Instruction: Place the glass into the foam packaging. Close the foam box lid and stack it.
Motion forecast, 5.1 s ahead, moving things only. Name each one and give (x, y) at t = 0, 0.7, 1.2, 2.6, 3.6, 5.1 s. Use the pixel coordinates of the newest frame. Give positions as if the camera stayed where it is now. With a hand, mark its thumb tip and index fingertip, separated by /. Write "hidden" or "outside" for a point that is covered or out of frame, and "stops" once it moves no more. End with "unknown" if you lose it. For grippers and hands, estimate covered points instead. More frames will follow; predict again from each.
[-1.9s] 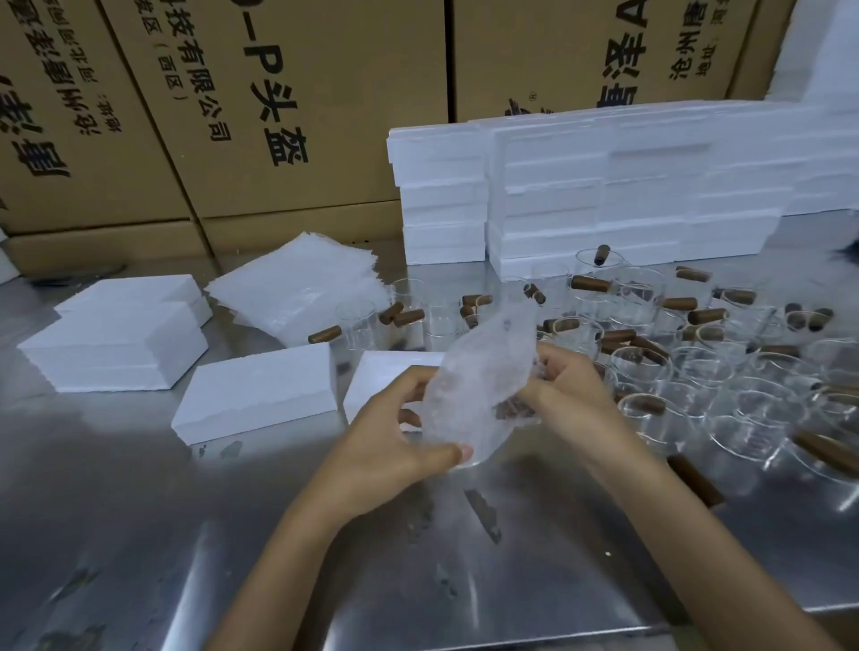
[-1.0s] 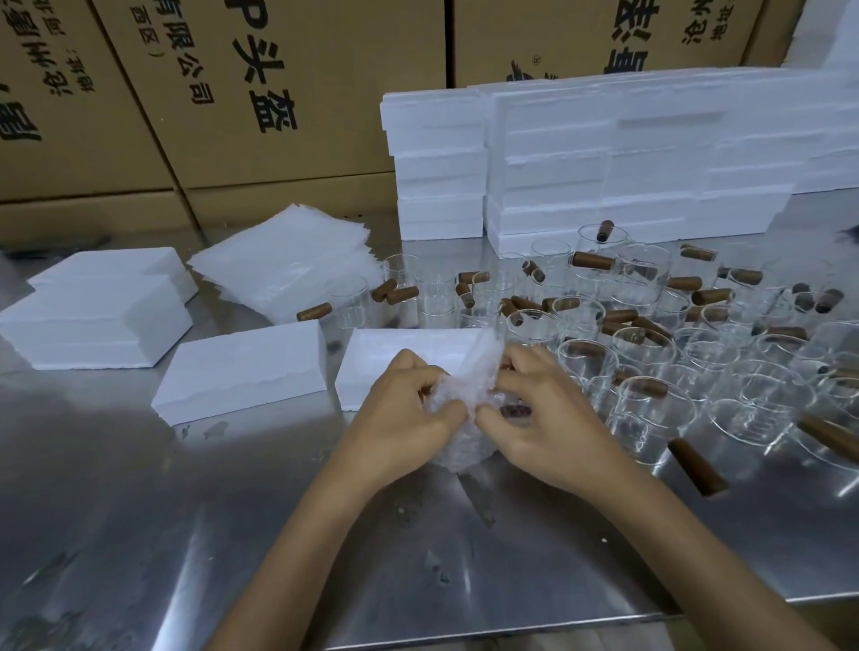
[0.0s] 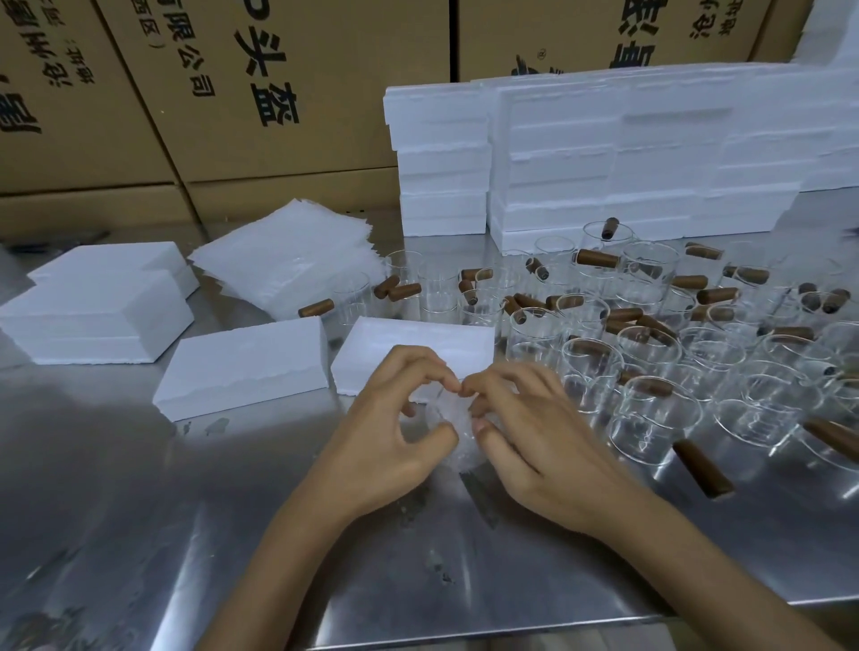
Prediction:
bubble-wrapped glass cup: (456, 423) (470, 415) (470, 419) (410, 342) hidden hidden
white foam box base: (413, 342) (413, 342) (434, 360) (413, 383) (420, 389) (420, 389)
white foam box lid: (244, 366) (244, 366) (244, 366) (244, 366) (431, 315) (417, 336)
left hand: (452, 421)/(465, 393) (484, 439)/(478, 428) (377, 337)/(389, 297) (407, 397)/(387, 308) (425, 361)/(426, 258) (413, 382)/(418, 286)
right hand: (481, 424)/(462, 406) (476, 459)/(474, 427) (443, 459)/(476, 383) (382, 354)/(410, 325) (516, 359)/(549, 277) (489, 379)/(474, 312)

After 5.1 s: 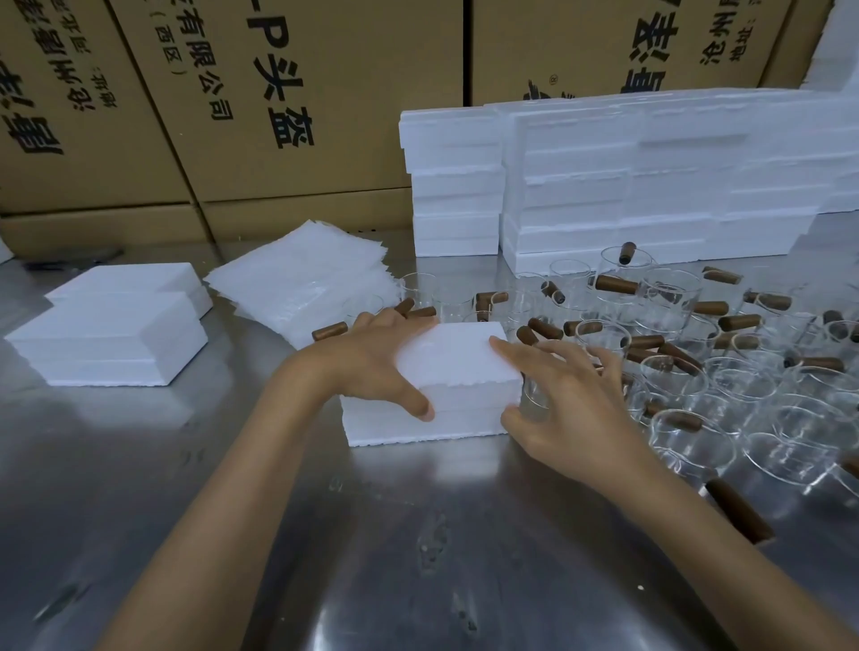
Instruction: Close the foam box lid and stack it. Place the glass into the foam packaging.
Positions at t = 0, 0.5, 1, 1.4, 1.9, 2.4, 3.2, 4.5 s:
white foam box base: (432, 425) (432, 425) (439, 426) (437, 423) (420, 430) (230, 442) (72, 430) (136, 376)
white foam box lid: (436, 365) (441, 370) (439, 367) (435, 363) (418, 369) (241, 387) (78, 382) (132, 335)
left hand: (431, 411)/(435, 312) (438, 416)/(443, 315) (393, 354)/(412, 349) (388, 350)/(406, 351) (358, 353)/(356, 317) (358, 388)/(313, 349) (181, 399)/(156, 349) (442, 239)/(423, 217)
right hand: (511, 410)/(494, 340) (476, 417)/(460, 340) (487, 374)/(503, 325) (491, 347)/(494, 331) (465, 362)/(477, 354) (376, 358)/(354, 376) (396, 374)/(372, 381) (499, 215)/(493, 217)

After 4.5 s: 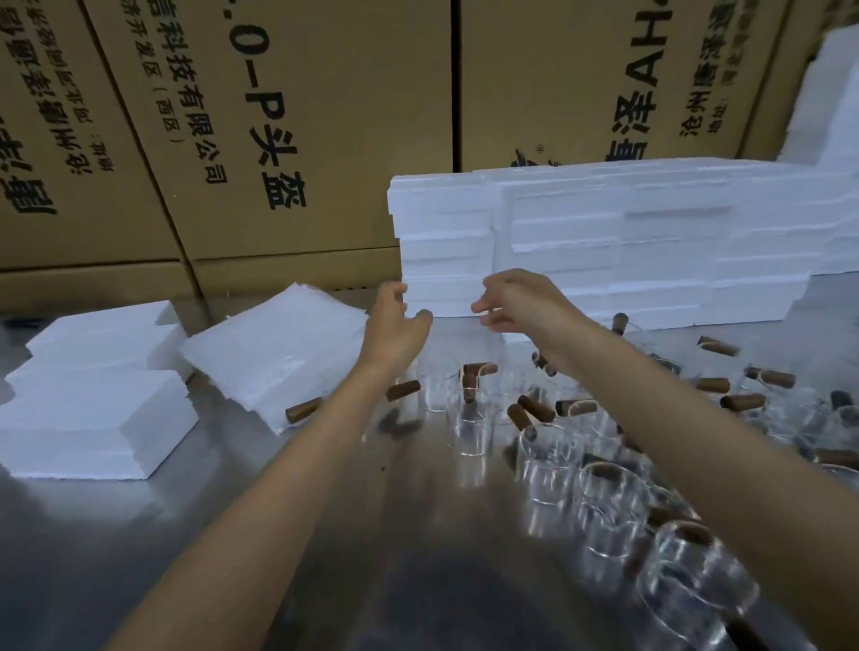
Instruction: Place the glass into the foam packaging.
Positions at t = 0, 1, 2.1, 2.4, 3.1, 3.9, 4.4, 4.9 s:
white foam box base: (442, 224) (426, 215) (369, 582) (366, 574) (400, 522) (393, 515) stops
white foam box lid: (439, 193) (423, 185) (360, 506) (357, 494) (175, 498) stops
glass cup with wooden handle: (345, 392) (345, 392) (345, 392) (345, 392) (345, 392) (350, 390) (369, 340) (420, 349)
left hand: (426, 310)/(408, 287) (402, 233)/(382, 197) (274, 551)/(284, 530) (281, 469)/(277, 477) (95, 502)/(103, 513) (357, 391)/(330, 360) (372, 348)/(346, 320) (400, 353)/(421, 349)
right hand: (484, 290)/(478, 292) (463, 218)/(479, 188) (470, 552)/(464, 502) (466, 508)/(454, 453) (457, 535)/(447, 495) (435, 440)/(423, 441) (444, 369)/(435, 379) (430, 359)/(466, 325)

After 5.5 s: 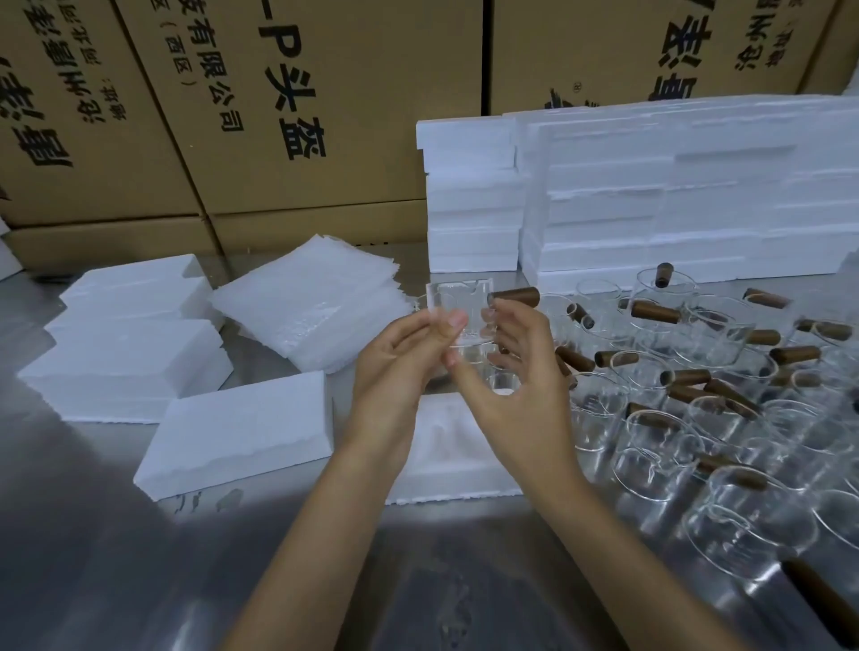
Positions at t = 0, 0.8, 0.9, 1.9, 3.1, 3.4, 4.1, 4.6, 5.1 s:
glass cup with wooden handle: (460, 311) (490, 302) (486, 305) (470, 313) (484, 337) (497, 324) (467, 308) (477, 317) (484, 319)
left hand: (462, 321)/(450, 311) (472, 316)/(446, 271) (479, 318)/(456, 271) (480, 358)/(452, 280) (485, 365)/(470, 295) (513, 379)/(471, 286) (464, 320)/(445, 299) (395, 296)/(447, 301) (380, 279)/(401, 272)
right hand: (450, 352)/(495, 301) (506, 317)/(487, 302) (508, 318)/(476, 314) (502, 324)/(445, 344) (543, 294)/(516, 316) (540, 307)/(537, 316) (507, 329)/(497, 333) (506, 332)/(483, 368) (502, 346)/(496, 352)

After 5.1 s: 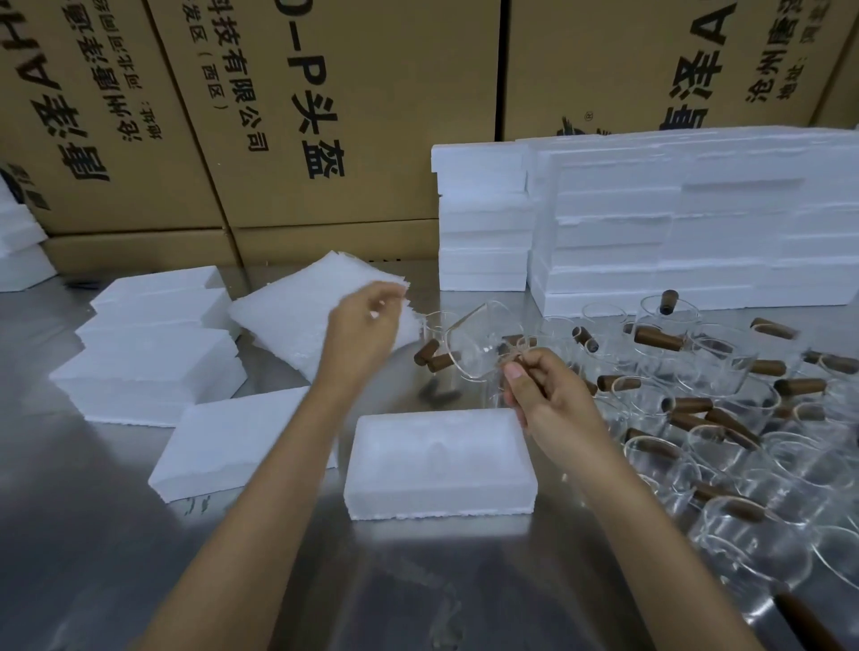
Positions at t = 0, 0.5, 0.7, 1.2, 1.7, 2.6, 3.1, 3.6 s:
glass cup with wooden handle: (486, 341) (513, 324) (513, 325) (531, 315) (527, 320) (514, 336) (524, 309) (496, 312)
bubble wrap bag: (315, 303) (324, 304) (322, 304) (400, 363) (356, 430) (420, 371) (442, 412) (450, 410)
left hand: (390, 298)/(410, 292) (334, 289)/(340, 288) (341, 307)/(341, 305) (391, 384)/(398, 385) (487, 390)/(445, 410) (442, 320)/(416, 361) (448, 372)/(454, 361) (448, 370)/(437, 363)
right hand: (505, 367)/(498, 372) (530, 352)/(519, 356) (529, 352)/(518, 358) (545, 343)/(532, 349) (541, 348)/(529, 355) (525, 360)/(520, 370) (532, 342)/(507, 348) (512, 352)/(504, 356)

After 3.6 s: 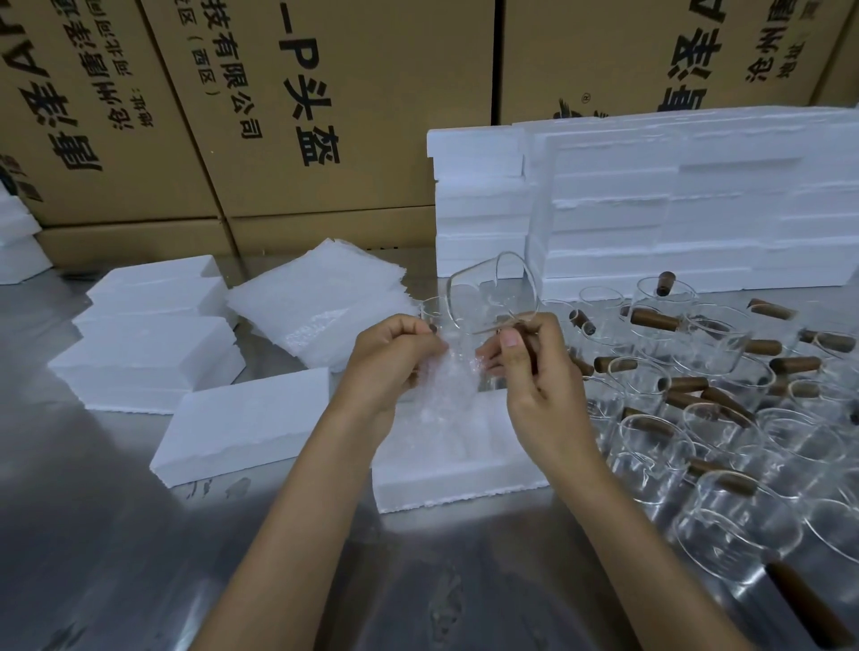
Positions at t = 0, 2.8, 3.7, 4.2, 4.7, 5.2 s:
glass cup with wooden handle: (491, 293) (444, 316) (424, 354) (419, 364) (415, 367) (410, 375)
bubble wrap bag: (446, 389) (472, 309) (430, 345) (415, 343) (412, 367) (408, 375)
left hand: (445, 352)/(433, 345) (410, 281)/(420, 277) (421, 392)/(408, 345) (419, 370)/(397, 373) (409, 366)/(404, 362) (398, 377)/(417, 377)
right hand: (508, 332)/(500, 337) (538, 322)/(529, 304) (437, 370)/(444, 362) (418, 372)/(426, 343) (431, 358)/(426, 346) (422, 387)/(409, 388)

